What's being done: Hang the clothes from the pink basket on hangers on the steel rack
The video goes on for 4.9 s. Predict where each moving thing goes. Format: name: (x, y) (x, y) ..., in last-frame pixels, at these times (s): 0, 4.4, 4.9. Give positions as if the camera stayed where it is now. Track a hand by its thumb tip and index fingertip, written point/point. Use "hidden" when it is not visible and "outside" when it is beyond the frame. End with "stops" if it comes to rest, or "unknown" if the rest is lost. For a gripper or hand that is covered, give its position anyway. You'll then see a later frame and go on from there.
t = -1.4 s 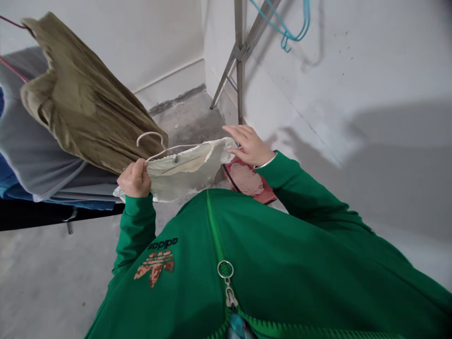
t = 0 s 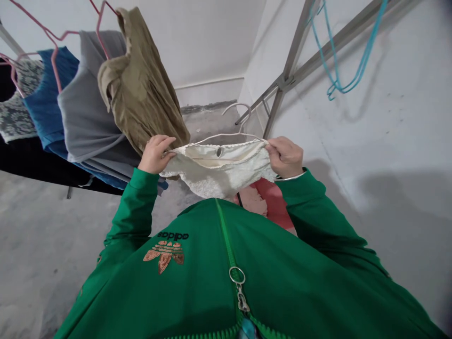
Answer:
cream lace top: (219, 171) (188, 85) (188, 85)
white wire hanger: (233, 135) hidden outside
white knit top: (253, 201) hidden (226, 156)
left hand: (175, 152)/(176, 142) (237, 191)/(236, 197) unknown

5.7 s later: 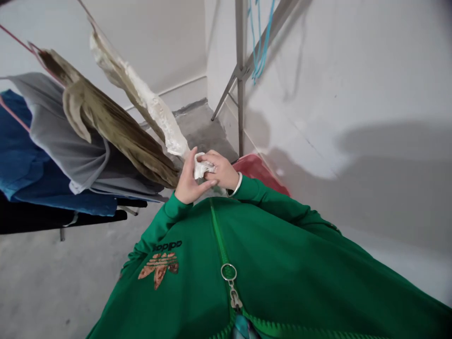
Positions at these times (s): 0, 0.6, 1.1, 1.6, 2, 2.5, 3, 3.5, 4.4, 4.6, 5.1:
white knit top: (203, 169) (201, 181) (212, 174) (221, 169) (194, 179) (173, 196) (164, 198) (177, 190) (205, 182) (209, 189) (187, 201)
blue wire hanger: (260, 42) (260, 42) (260, 42) (260, 42) (260, 42) (260, 42) (260, 42) (260, 42) (260, 42) (260, 42) outside
left hand: (211, 183)/(194, 149) (177, 169)/(178, 164) (173, 178)/(180, 173) (163, 166)/(163, 168) (149, 167)/(151, 171) (138, 171)/(144, 179) (139, 182)/(144, 187) (136, 177)/(138, 178) (178, 177)/(178, 177) (196, 188)/(191, 193) (191, 186)/(185, 196)
right hand: (204, 172)/(197, 161) (214, 177)/(209, 166) (230, 155)/(229, 155) (255, 136)/(251, 137) (241, 155)/(242, 160) (207, 192)/(206, 183) (189, 191)/(184, 187) (211, 180)/(217, 172) (226, 177)/(225, 172) (240, 111)/(242, 108) (275, 30)/(274, 28)

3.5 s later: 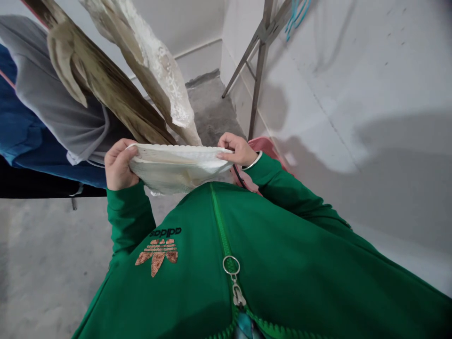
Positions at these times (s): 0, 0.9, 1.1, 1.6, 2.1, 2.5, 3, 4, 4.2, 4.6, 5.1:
white knit top: (178, 167) (209, 161) (212, 169) (189, 179) (200, 171) (203, 172) (201, 166) (201, 161) (209, 168) (218, 165) (211, 162)
blue wire hanger: (297, 17) (297, 17) (297, 17) outside outside outside (272, 102) (259, 167) (242, 167) (239, 159) (227, 148)
left hand: (134, 149)/(136, 150) (180, 154)/(180, 154) (199, 166)/(193, 172) (193, 164)/(187, 174) (198, 163)/(193, 173) (202, 164)/(197, 173) (203, 148)/(201, 153) (205, 144)/(208, 142) (213, 156)/(218, 155) (210, 153)/(217, 150) (207, 149)/(212, 144)
right hand: (216, 158)/(223, 150) (233, 157)/(232, 152) (259, 75)/(261, 72) outside outside outside (295, 130)/(298, 126) (275, 172)/(260, 170) (244, 170)/(234, 169) (244, 158)/(233, 155) (238, 160)/(234, 155)

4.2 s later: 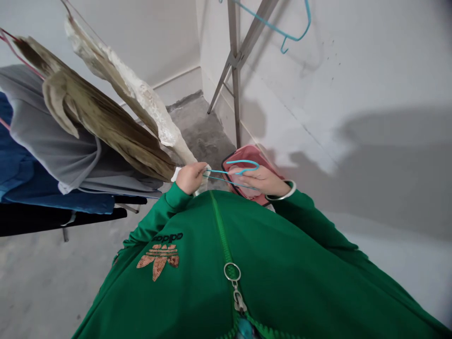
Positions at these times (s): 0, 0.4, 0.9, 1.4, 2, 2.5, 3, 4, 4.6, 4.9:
white knit top: (201, 181) (209, 177) (202, 176) (192, 175) (190, 175) (194, 168) (198, 168) (208, 166) (204, 170) (198, 176)
blue wire hanger: (230, 177) (225, 171) (212, 162) (202, 159) (176, 155) (172, 152) (179, 157) (210, 149) (188, 154) (195, 159)
left hand: (204, 169)/(209, 168) (201, 167)/(207, 164) (197, 163)/(202, 159) (187, 161)/(192, 158) (160, 163)/(166, 155) (160, 158)/(163, 152) (166, 164)/(172, 159) (173, 168)/(173, 169) (149, 168)/(150, 171) (153, 171)/(153, 173)
right hand: (234, 179)/(225, 179) (231, 168)/(222, 166) (227, 171)/(222, 166) (208, 177)/(198, 167) (226, 168)/(227, 169) (239, 169)/(234, 153) (225, 155)/(222, 156) (239, 150)/(241, 157) (250, 154)/(246, 154) (249, 166)/(242, 150)

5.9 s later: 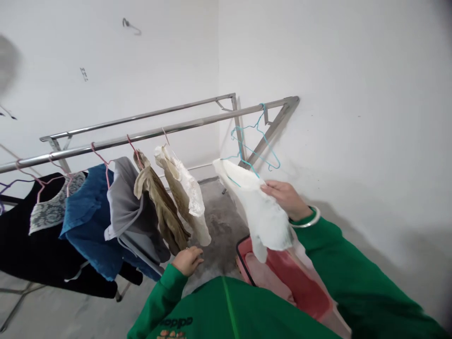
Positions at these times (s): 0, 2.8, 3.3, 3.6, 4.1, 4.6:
white knit top: (258, 209) (211, 172) stops
blue wire hanger: (242, 167) hidden (214, 158) stops
white top with blue trim: (267, 278) (281, 247) (266, 265) (236, 238) (237, 246) (231, 257)
left hand: (201, 259)/(203, 257) (243, 278)/(244, 275) (238, 235)/(240, 236) (235, 234)/(237, 236) (212, 249)/(213, 248) (201, 244)/(200, 244)
right hand: (258, 188)/(260, 193) (299, 256)/(300, 264) unknown

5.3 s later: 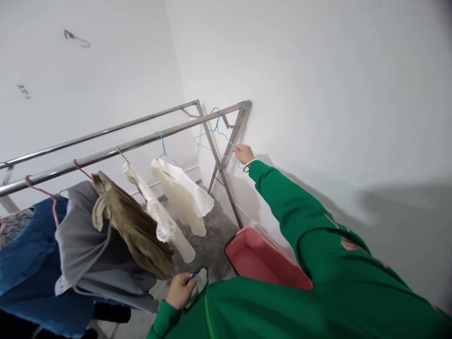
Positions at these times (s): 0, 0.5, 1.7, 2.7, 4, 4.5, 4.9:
white top with blue trim: (198, 282) (196, 269) (204, 273) (188, 279) (193, 267) (194, 267) (187, 261)
blue wire hanger: (218, 141) (245, 203) (210, 260) (203, 263) (180, 247) (184, 253) (181, 251)
left hand: (197, 276)/(192, 287) (187, 253)/(188, 256) (201, 262)/(199, 262) (182, 263)/(183, 261) (162, 255)/(163, 250) (164, 260)/(166, 254) (164, 256)/(164, 251)
right hand: (235, 149)/(233, 152) (259, 201)/(260, 194) (212, 260)/(209, 260) (206, 278)/(195, 270) (233, 265)/(232, 262) stops

